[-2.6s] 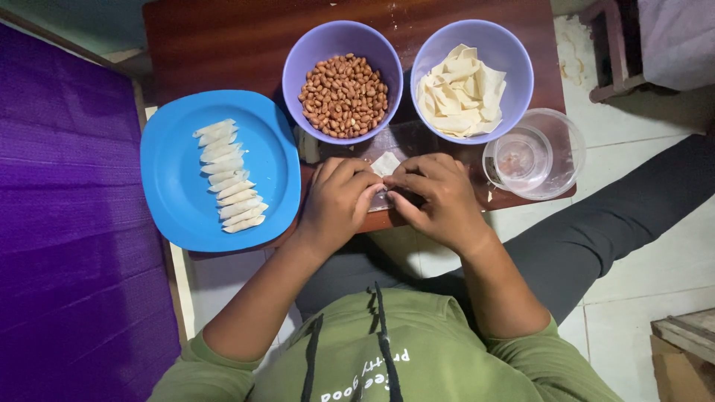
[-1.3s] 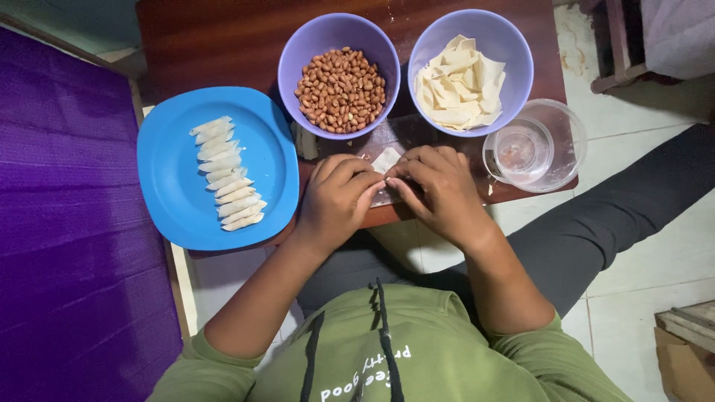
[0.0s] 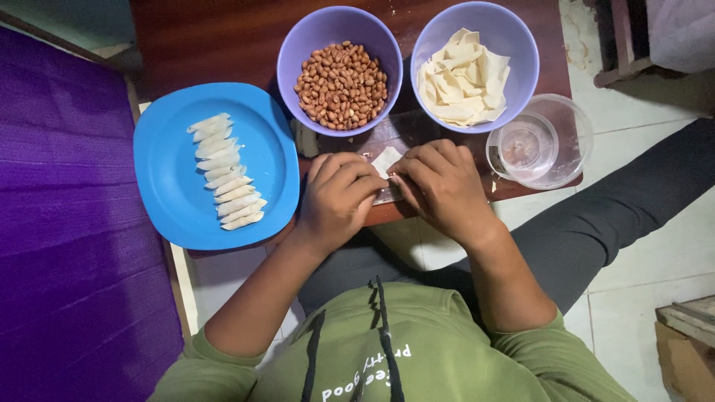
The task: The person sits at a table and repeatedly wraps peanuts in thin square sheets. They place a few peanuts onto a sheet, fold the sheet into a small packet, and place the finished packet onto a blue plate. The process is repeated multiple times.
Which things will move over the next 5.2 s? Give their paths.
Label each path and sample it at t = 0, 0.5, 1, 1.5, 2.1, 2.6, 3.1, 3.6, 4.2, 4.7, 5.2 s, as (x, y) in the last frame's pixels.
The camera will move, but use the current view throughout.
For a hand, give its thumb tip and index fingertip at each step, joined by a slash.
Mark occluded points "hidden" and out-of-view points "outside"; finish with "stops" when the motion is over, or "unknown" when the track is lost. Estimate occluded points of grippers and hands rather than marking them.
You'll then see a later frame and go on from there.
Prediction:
left hand: (381, 183)/(382, 187) (384, 180)/(384, 180) (387, 179)/(384, 177) (389, 178)/(384, 178) (389, 179)/(385, 173) (383, 180)/(388, 182) (389, 175)/(386, 174) (388, 176)/(387, 173) stops

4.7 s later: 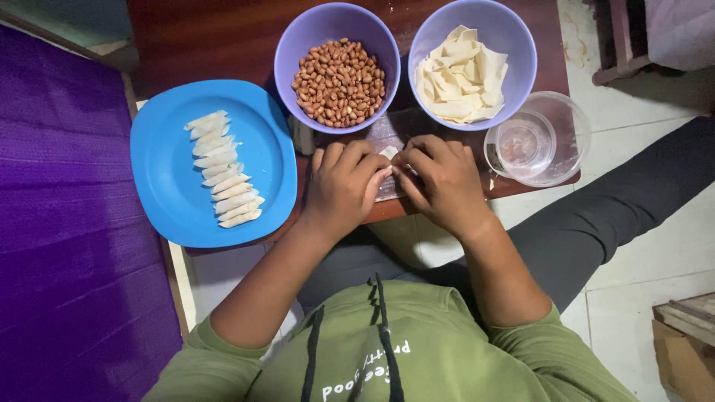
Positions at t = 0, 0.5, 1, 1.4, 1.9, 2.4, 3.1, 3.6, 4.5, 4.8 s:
thin square pastry sheet: (389, 154) (391, 153) (388, 153) (388, 151) (388, 150) (389, 151) (393, 154) (398, 153) (391, 170) (386, 172)
left hand: (389, 171)/(383, 167) (388, 168)/(382, 164) (389, 171)/(385, 166) (387, 164)/(382, 163) (386, 166)/(384, 161) (385, 164)/(383, 157) (383, 171)/(377, 168) (381, 178)/(382, 167) (375, 169)/(375, 170) (373, 173)/(374, 174)
right hand: (400, 170)/(401, 163) (399, 175)/(398, 162) (400, 167)/(401, 157) (401, 167)/(398, 155) (401, 165)/(400, 156) (400, 167)/(398, 154) (404, 164)/(404, 155) (411, 158)/(412, 150) (407, 164)/(403, 171) (393, 175)/(393, 174)

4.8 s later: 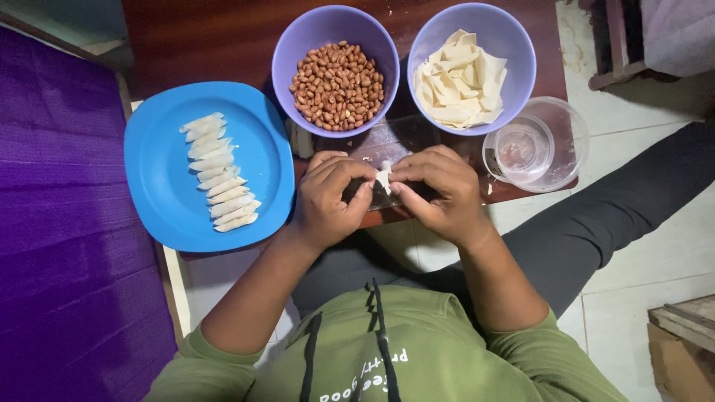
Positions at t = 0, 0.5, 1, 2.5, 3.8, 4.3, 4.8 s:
thin square pastry sheet: (384, 178) (386, 183) (382, 182) (295, 143) (297, 140) stops
left hand: (371, 178)/(372, 180) (394, 201)/(388, 182) (371, 180)/(375, 178) (287, 182)/(277, 155) (294, 185)/(293, 156) (343, 190)/(339, 170) (376, 191)/(377, 181)
right hand: (392, 181)/(392, 180) (393, 182)/(395, 182) (391, 189)/(389, 191) (303, 184)/(292, 155) (305, 188)/(288, 166) (386, 179)/(375, 151) (388, 185)/(385, 174)

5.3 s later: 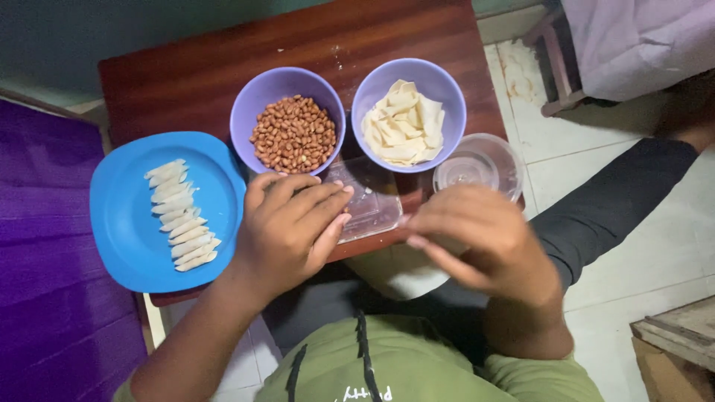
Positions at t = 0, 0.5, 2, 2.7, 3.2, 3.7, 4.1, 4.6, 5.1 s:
thin square pastry sheet: hidden hidden (335, 214) (333, 204) (334, 206) (336, 210) (337, 204) (337, 198) (339, 199)
left hand: (349, 213)/(351, 196) (395, 165)/(388, 166) (331, 209)/(334, 196) (322, 205)/(328, 195) (327, 209)/(330, 200) (338, 219)/(340, 203) (338, 215)/(341, 196) (336, 215)/(335, 204) (334, 214)/(337, 210)
right hand: (412, 246)/(402, 233) (459, 128)/(453, 116) (345, 213)/(343, 210) (338, 219)/(348, 211) (344, 214)/(343, 212) (351, 212)/(346, 212) (349, 212)/(347, 210) (353, 209)/(348, 205) (346, 213)/(343, 210)

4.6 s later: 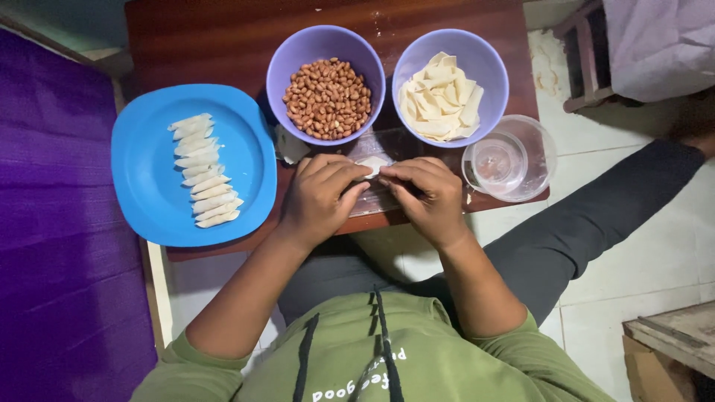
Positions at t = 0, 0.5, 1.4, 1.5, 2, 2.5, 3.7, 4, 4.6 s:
thin square pastry sheet: (372, 166) (373, 167) (370, 170) (370, 170) (369, 170) (368, 170) (377, 186) stops
left hand: (367, 184)/(369, 172) (365, 183)/(371, 178) (363, 184)/(367, 183) (363, 183)/(367, 186) (369, 181)/(369, 181) (368, 182)/(367, 180) (370, 189)/(369, 182) (370, 190)/(371, 184) (367, 189)/(373, 188)

